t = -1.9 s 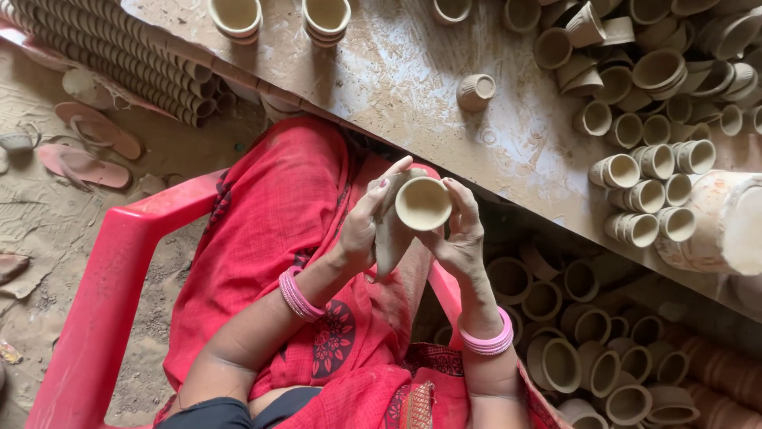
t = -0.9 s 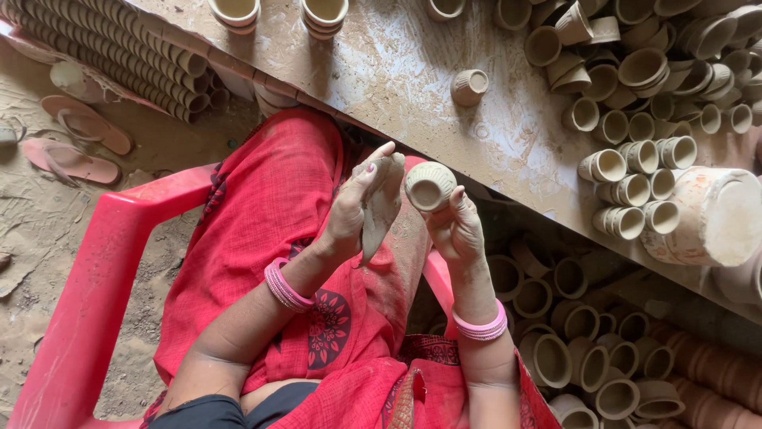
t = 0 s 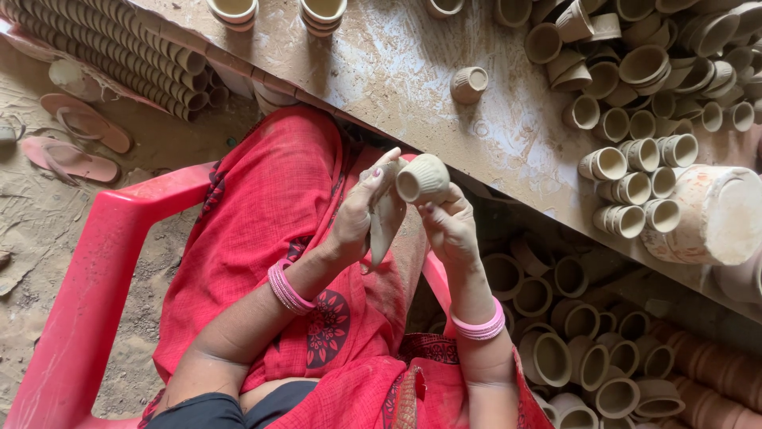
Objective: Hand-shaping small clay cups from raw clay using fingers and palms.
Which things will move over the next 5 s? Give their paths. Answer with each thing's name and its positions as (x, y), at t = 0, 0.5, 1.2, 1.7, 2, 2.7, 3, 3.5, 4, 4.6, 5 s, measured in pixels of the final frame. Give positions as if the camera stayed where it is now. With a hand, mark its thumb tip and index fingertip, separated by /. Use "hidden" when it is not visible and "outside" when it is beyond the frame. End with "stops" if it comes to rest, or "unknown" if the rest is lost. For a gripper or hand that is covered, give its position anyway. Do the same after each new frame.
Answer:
small ribbed clay cup: (423, 180) (409, 192) (411, 190) (427, 182) (432, 175) (433, 175) (433, 175) (406, 183) (414, 190) (403, 192) (394, 193)
flat clay-covered smoothing pad: (386, 214) (379, 210) (377, 214) (377, 213) (381, 196) (381, 187) (383, 192) (379, 191) (373, 175) (372, 177) (379, 172)
left hand: (373, 169)/(396, 151) (371, 170)/(395, 148) (372, 171)/(395, 148) (378, 178)/(397, 150) (429, 226)/(435, 186) (422, 213)/(423, 172) (423, 213)/(423, 173) (372, 165)/(397, 153) (410, 208)/(412, 169) (403, 206)/(410, 171) (377, 170)/(397, 155)
right hand: (430, 205)/(431, 189) (405, 220)/(406, 194) (413, 215)/(412, 195) (438, 205)/(435, 181) (438, 197)/(434, 177) (436, 193)/(429, 176) (437, 193)/(431, 176) (404, 212)/(405, 190) (407, 208)/(407, 190) (404, 207)/(397, 192) (392, 216)/(392, 191)

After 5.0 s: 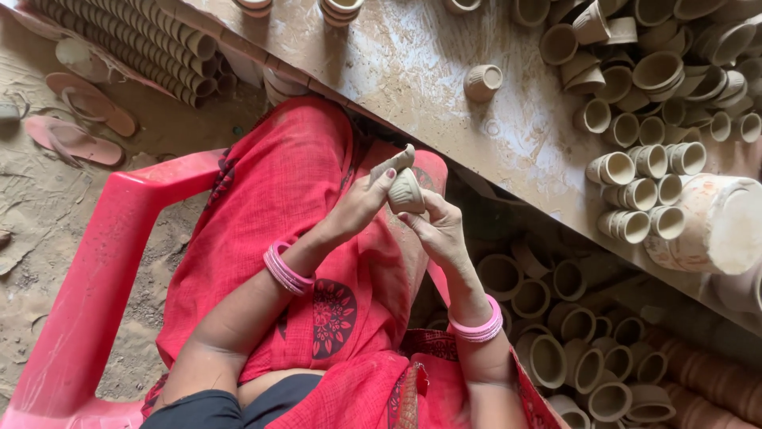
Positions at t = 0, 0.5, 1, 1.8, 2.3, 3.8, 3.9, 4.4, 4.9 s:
small ribbed clay cup: (405, 192) (412, 189) (414, 188) (396, 191) hidden (634, 196) stops
flat clay-covered smoothing pad: (391, 170) (389, 179) (380, 173) (378, 165) (345, 192) (356, 160) (368, 155) (377, 146) (378, 150)
left hand: (389, 169)/(408, 154) (410, 199)/(417, 162) (411, 196)/(404, 149) (371, 161)/(395, 143) (399, 203)/(407, 167) (336, 124)/(358, 126) (347, 119)/(371, 121) (356, 111)/(382, 113) (358, 116)/(389, 121)
right hand: (401, 216)/(402, 191) (411, 209)/(409, 195) (413, 208)/(409, 189) (396, 216)/(394, 196) (394, 220)/(388, 201) (585, 213)/(611, 204) (585, 216)/(618, 211) (585, 175)/(598, 170) (472, 171)/(504, 142)

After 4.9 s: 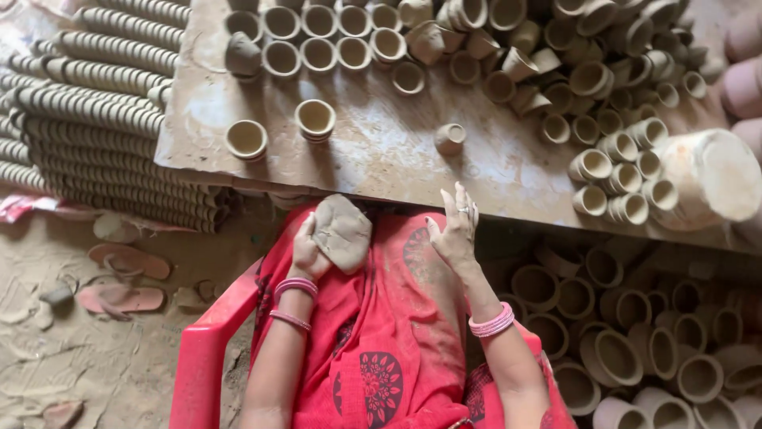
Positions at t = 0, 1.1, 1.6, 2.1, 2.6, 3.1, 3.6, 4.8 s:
small ribbed clay cup: (450, 138) (429, 170) (440, 235) (441, 267) (453, 271) (457, 271) (457, 271) hidden
flat clay-covered smoothing pad: (341, 231) (344, 232) (342, 236) (332, 233) (330, 227) (331, 226) (334, 226) (324, 218)
left hand: (313, 211)/(341, 203) (318, 212)/(344, 204) (315, 213)/(342, 208) (306, 210)/(333, 204) (303, 205)/(330, 199) (303, 203)/(331, 198) (305, 204)/(332, 197) (295, 200)/(317, 193)
right hand: (427, 220)/(444, 188) (422, 183)/(439, 149) (436, 259)/(460, 218) (444, 292)/(459, 240) (443, 293)/(475, 260) (445, 288)/(467, 266) (437, 284)/(454, 272) unknown

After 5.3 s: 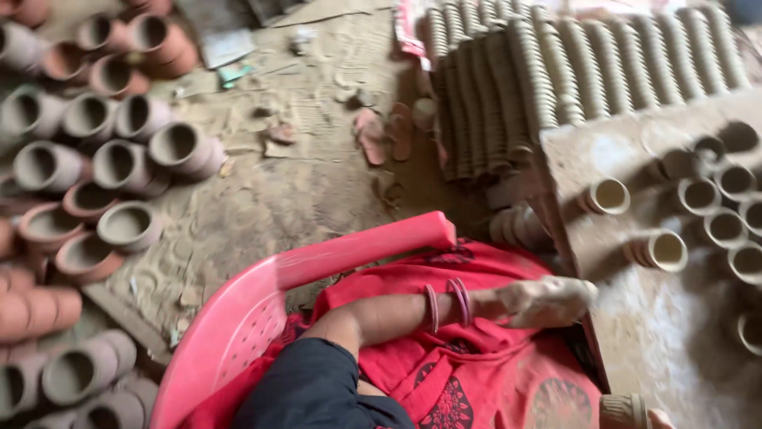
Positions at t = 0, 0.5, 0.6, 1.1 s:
flat clay-covered smoothing pad: (554, 305) (553, 354) (558, 374) (576, 394)
left hand: (559, 282)/(587, 282) (590, 427)/(640, 412) outside outside

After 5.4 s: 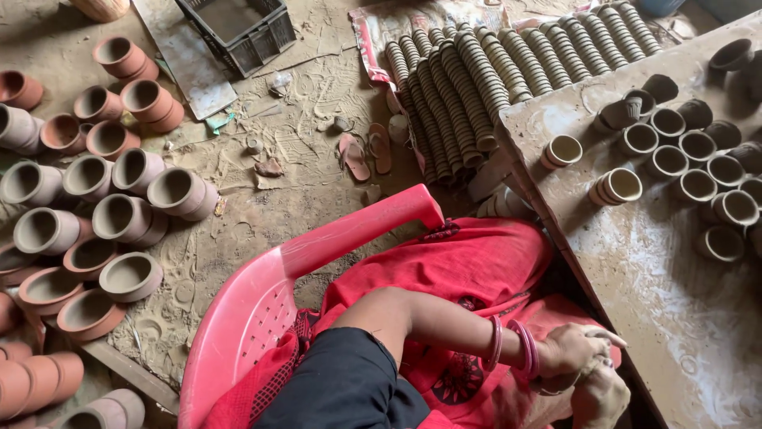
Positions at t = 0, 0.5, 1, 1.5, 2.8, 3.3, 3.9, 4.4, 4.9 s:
small ribbed clay cup: hidden hidden (553, 378) hidden (521, 363) (581, 386) (557, 370) (540, 358) hidden
flat clay-covered smoothing pad: (566, 372) (568, 374) (543, 361) (567, 365) (513, 350) (525, 328) (573, 368) (513, 361) (533, 330)
left hand: (620, 361)/(632, 356) outside (582, 350)/(599, 351) outside (542, 346)/(554, 353) (556, 306)/(572, 304) outside (554, 328)/(573, 324) (586, 391)/(618, 385)
right hand: outside/(577, 424) (533, 318)/(535, 319) (549, 367)/(548, 377) (590, 372)/(608, 379) (548, 368)/(541, 357) (550, 362)/(586, 371) (543, 368)/(571, 346) (557, 346)/(549, 340) (554, 350)/(556, 341)

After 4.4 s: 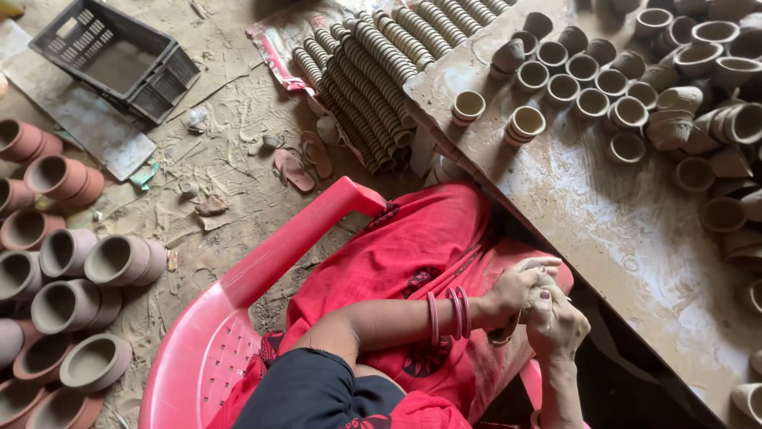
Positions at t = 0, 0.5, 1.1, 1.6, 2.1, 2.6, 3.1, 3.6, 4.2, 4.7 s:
small ribbed clay cup: (536, 307) hidden hidden (520, 321) (568, 331) (570, 331) (573, 320) (554, 326) (548, 317) (558, 332)
flat clay-covered smoothing pad: (512, 317) (518, 289) (518, 303) (512, 299) (541, 302) (534, 332) (536, 347) (540, 263) (540, 309) (556, 268)
left hand: (542, 274)/(559, 264) (581, 333)/(608, 320) (547, 268)/(559, 260) (524, 269)/(538, 272) (556, 292)/(570, 272) (548, 351)/(555, 340) (567, 333)/(583, 322) (530, 317)/(564, 324) (557, 340)/(578, 332) (547, 322)/(571, 328)
right hand: (548, 292)/(540, 287) (549, 293)/(550, 282) (531, 308)/(531, 305) (530, 311)/(519, 304) (596, 325)/(562, 313) (599, 337)/(572, 313) (590, 320)/(571, 305) (573, 309)/(559, 306) (575, 317)/(555, 310) (587, 323)/(568, 308)

